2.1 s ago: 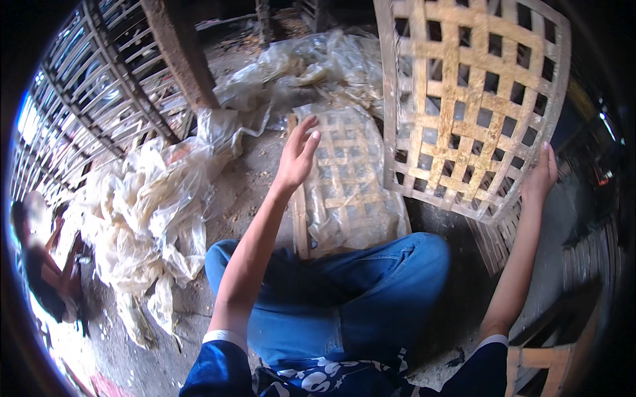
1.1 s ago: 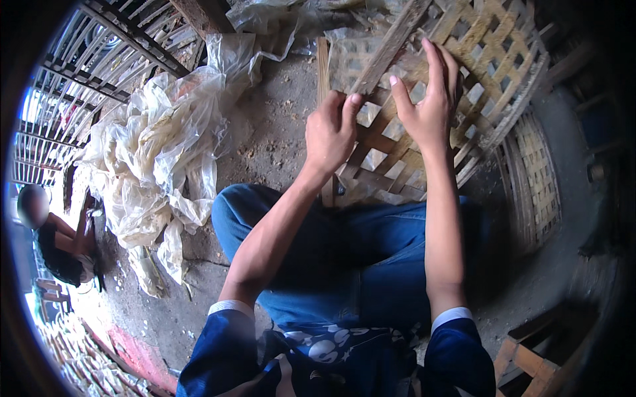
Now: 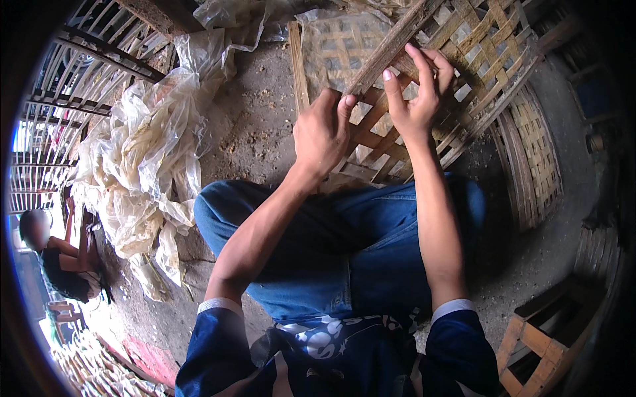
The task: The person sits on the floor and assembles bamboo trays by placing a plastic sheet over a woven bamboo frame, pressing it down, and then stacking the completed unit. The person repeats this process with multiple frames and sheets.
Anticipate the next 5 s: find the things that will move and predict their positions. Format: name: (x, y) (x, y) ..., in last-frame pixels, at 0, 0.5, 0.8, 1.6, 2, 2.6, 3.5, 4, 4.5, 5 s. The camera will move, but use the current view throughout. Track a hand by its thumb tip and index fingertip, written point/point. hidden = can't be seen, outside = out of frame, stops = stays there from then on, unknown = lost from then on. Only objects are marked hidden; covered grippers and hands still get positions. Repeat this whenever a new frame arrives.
woven bamboo tray frame: (445, 81) (439, 83) (439, 84) (440, 86) (437, 84) (411, 76) (420, 34) (419, 28) (425, 9) (441, 12)
left hand: (351, 98)/(337, 109) (349, 98)/(337, 109) (349, 98)/(337, 109) (352, 99)/(340, 110) (350, 98)/(338, 109) (319, 80)/(317, 99) (286, 68)/(300, 86) (295, 75)/(310, 90) (310, 79)/(318, 94) (308, 81)/(318, 94)
right hand: (385, 72)/(407, 48) (381, 75)/(395, 54) (380, 75)/(392, 61) (390, 71)/(392, 68) (388, 73)/(389, 72) (513, 110)/(518, 107) (534, 169)/(536, 166) (427, 91)/(431, 65) (320, 46)/(335, 40) (335, 41)/(337, 43)

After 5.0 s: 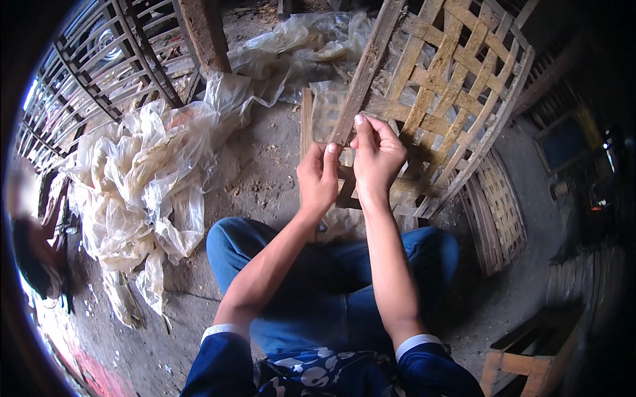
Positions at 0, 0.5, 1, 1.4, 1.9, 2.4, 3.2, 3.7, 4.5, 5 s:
woven bamboo tray frame: (435, 104) (427, 114) (446, 111) (470, 119) (469, 119) (466, 118) (467, 119) (467, 151) (475, 179) (483, 184)
left hand: (332, 145)/(335, 156) (335, 146)/(337, 161) (338, 152)/(339, 166) (348, 156)/(344, 170) (350, 160)/(345, 175) (351, 161)/(347, 172) (352, 160)/(349, 171) (362, 168)/(357, 178) (373, 186)/(363, 189) (376, 188)/(365, 191)
right hand: (362, 119)/(360, 119) (527, 242)/(531, 235) (461, 92)/(485, 64) (446, 63)/(462, 31) (449, 61)/(461, 39) (448, 59)/(456, 47) (460, 70)/(466, 65) (486, 277)/(489, 274) (500, 159)/(484, 155) (500, 151)/(484, 157)

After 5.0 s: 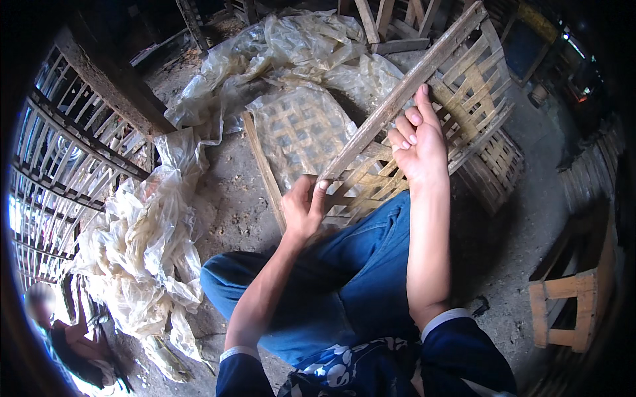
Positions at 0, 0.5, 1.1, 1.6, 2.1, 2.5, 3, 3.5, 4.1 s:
woven bamboo tray frame: (427, 129) (421, 126) (417, 125) (407, 116) (395, 123) (397, 129) (396, 134) (396, 134) (406, 133)
left hand: (324, 180)/(318, 186) (324, 179)/(317, 185) (320, 180)/(314, 185) (309, 176)/(308, 185) (306, 171)/(307, 180) (305, 172)/(305, 182) (308, 172)/(307, 180) (312, 173)/(309, 180) (316, 172)/(312, 179)
right hand: (428, 87)/(413, 101) (414, 95)/(406, 109) (387, 117)/(392, 105) (372, 116)/(375, 113) (477, 219)/(481, 214) (463, 184)/(470, 177) (444, 143)/(447, 137) (447, 141)/(448, 137) (451, 145)/(453, 139)

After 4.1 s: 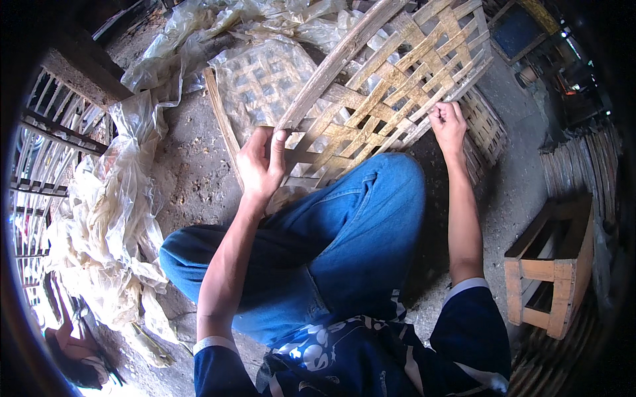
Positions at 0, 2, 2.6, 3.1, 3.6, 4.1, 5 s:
woven bamboo tray frame: (388, 91) (366, 59) (385, 50) outside (230, 56) (241, 43) (234, 36)
left hand: (282, 131)/(278, 139) (257, 135)/(265, 141) (272, 132)/(279, 140) (243, 117)/(238, 99) (218, 96)/(203, 75) (192, 126)/(184, 93) (191, 148)/(185, 98)
right hand: (435, 110)/(438, 104) (439, 82)/(451, 72) (454, 92)/(452, 86) (495, 63)/(501, 66) (310, 103)/(307, 100) (338, 109)/(352, 90) outside

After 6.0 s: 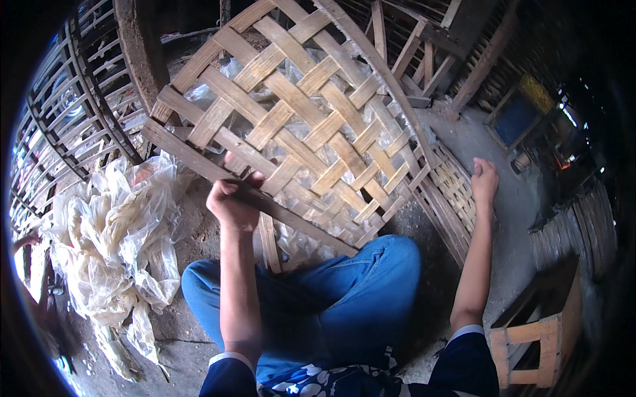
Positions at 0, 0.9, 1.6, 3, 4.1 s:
woven bamboo tray frame: (303, 127) (293, 134) (370, 128) (456, 197) (451, 201)
left hand: (229, 185)/(231, 152) (214, 188)/(223, 153) (274, 136)/(293, 104) (423, 171)/(436, 168) (420, 173)/(418, 178)
right hand: (476, 166)/(475, 159) (372, 84)/(375, 84) (454, 128)/(453, 114) (469, 237)/(476, 224) (458, 244)/(465, 241)

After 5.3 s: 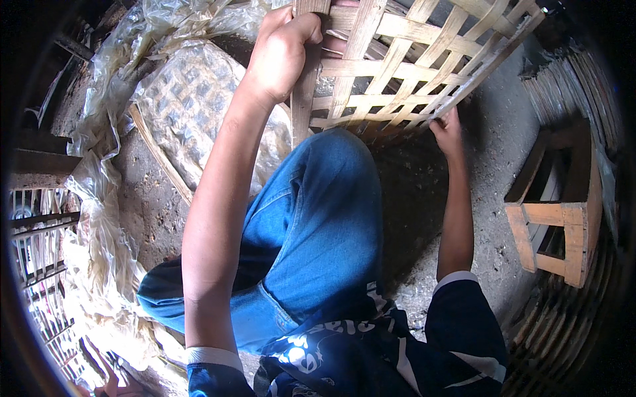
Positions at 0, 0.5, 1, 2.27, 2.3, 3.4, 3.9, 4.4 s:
woven bamboo tray frame: (407, 55) (408, 52) (405, 50) outside outside (167, 120) (207, 122) (217, 126)
left hand: (304, 28)/(320, 24) (309, 33)/(326, 33) (317, 29)/(329, 44) outside (168, 10)/(176, 9) (122, 160)/(127, 147) (159, 157)/(165, 161) (170, 160)/(166, 158)
right hand: (429, 118)/(438, 97) (430, 119)/(437, 101) (437, 115)/(444, 106) (464, 20)/(459, 9) (451, 6)/outside (229, 96)/(243, 59) (268, 98)/(278, 83) (276, 103)/(283, 87)

